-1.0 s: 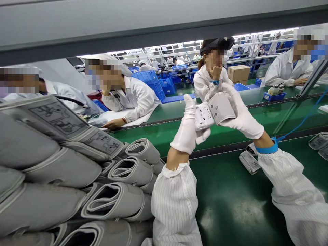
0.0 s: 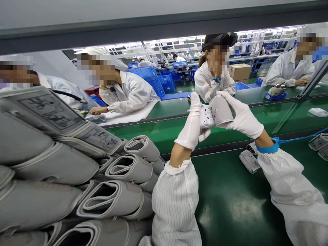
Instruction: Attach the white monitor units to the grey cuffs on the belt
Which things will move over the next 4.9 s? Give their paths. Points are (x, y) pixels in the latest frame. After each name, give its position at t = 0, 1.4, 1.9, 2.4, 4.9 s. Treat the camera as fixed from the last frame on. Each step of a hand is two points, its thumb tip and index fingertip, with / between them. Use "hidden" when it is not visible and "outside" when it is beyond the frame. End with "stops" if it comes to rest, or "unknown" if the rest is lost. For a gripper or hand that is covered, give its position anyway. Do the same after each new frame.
white monitor unit: (206, 116) (211, 108) (214, 101) (205, 102) (207, 112)
grey rolled cuff: (221, 110) (228, 111) (232, 103) (222, 113) (200, 130)
left hand: (199, 91)/(208, 114) (233, 104)/(227, 119) (235, 108)/(228, 96) (223, 105)/(215, 96) unknown
right hand: (213, 126)/(215, 92) (219, 128)/(216, 93) (224, 117)/(223, 84) (237, 96)/(220, 90) (202, 121)/(196, 109)

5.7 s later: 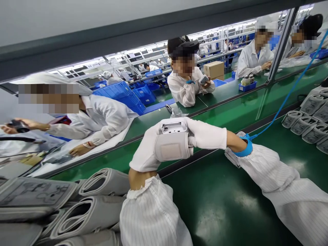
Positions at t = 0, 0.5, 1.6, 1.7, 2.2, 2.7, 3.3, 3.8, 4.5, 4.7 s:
white monitor unit: (174, 126) (164, 122) (179, 130) (188, 131) (184, 127) (178, 121) stops
grey rolled cuff: (172, 147) (160, 141) (181, 136) (192, 135) (187, 131) (181, 126) stops
grey rolled cuff: (232, 159) (232, 159) (232, 159) (232, 159) (232, 159) (232, 159) (211, 149) (217, 143) stops
left hand: (178, 128)/(181, 128) (179, 127)/(179, 122) (195, 132)/(195, 129) (195, 134)/(196, 132) (191, 134)/(194, 132) (188, 134)/(191, 132) (193, 136)/(195, 132) (207, 139)/(212, 135) (215, 140)/(213, 135) (215, 140)/(213, 135)
right hand: (181, 141)/(171, 129) (178, 132)/(173, 125) (195, 134)/(198, 132) (202, 131)/(204, 131) unknown

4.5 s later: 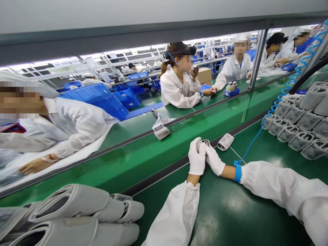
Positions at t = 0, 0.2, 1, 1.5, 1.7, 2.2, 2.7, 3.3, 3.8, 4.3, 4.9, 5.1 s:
grey rolled cuff: (203, 146) (203, 146) (203, 147) (205, 146) (205, 145) (204, 143) (199, 146) (196, 144) (202, 144) (202, 146) (203, 148) (201, 149)
left hand: (202, 145)/(201, 139) (202, 145)/(200, 140) (196, 145)/(196, 139) (199, 145)/(198, 139) (200, 145)/(198, 138) (203, 147)/(201, 139) (202, 147)/(198, 145) (197, 145)/(192, 139) (200, 144)/(197, 139) (199, 143)/(194, 137) (196, 145)/(200, 143) (195, 145)/(199, 144)

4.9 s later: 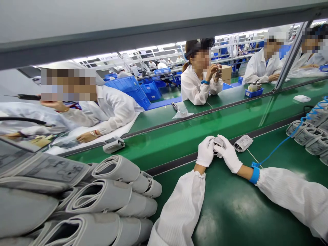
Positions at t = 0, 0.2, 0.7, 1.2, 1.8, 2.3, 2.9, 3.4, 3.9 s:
right hand: (214, 146)/(217, 136) (213, 147)/(216, 136) (213, 151)/(218, 134) (213, 151)/(217, 135) (213, 152)/(215, 136) stops

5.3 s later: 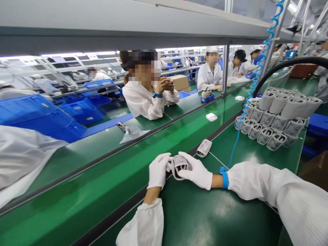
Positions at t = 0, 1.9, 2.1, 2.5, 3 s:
grey rolled cuff: (180, 166) (228, 136) (229, 136) (219, 158) outside
white monitor unit: (211, 117) (191, 126) (178, 133) (132, 157) (149, 154)
left hand: (170, 156)/(171, 154) (188, 119)/(189, 120) unknown
right hand: (177, 175)/(178, 152) (224, 138)/(229, 128) (226, 138)/(230, 127) (217, 168)/(221, 142) outside/(151, 241)

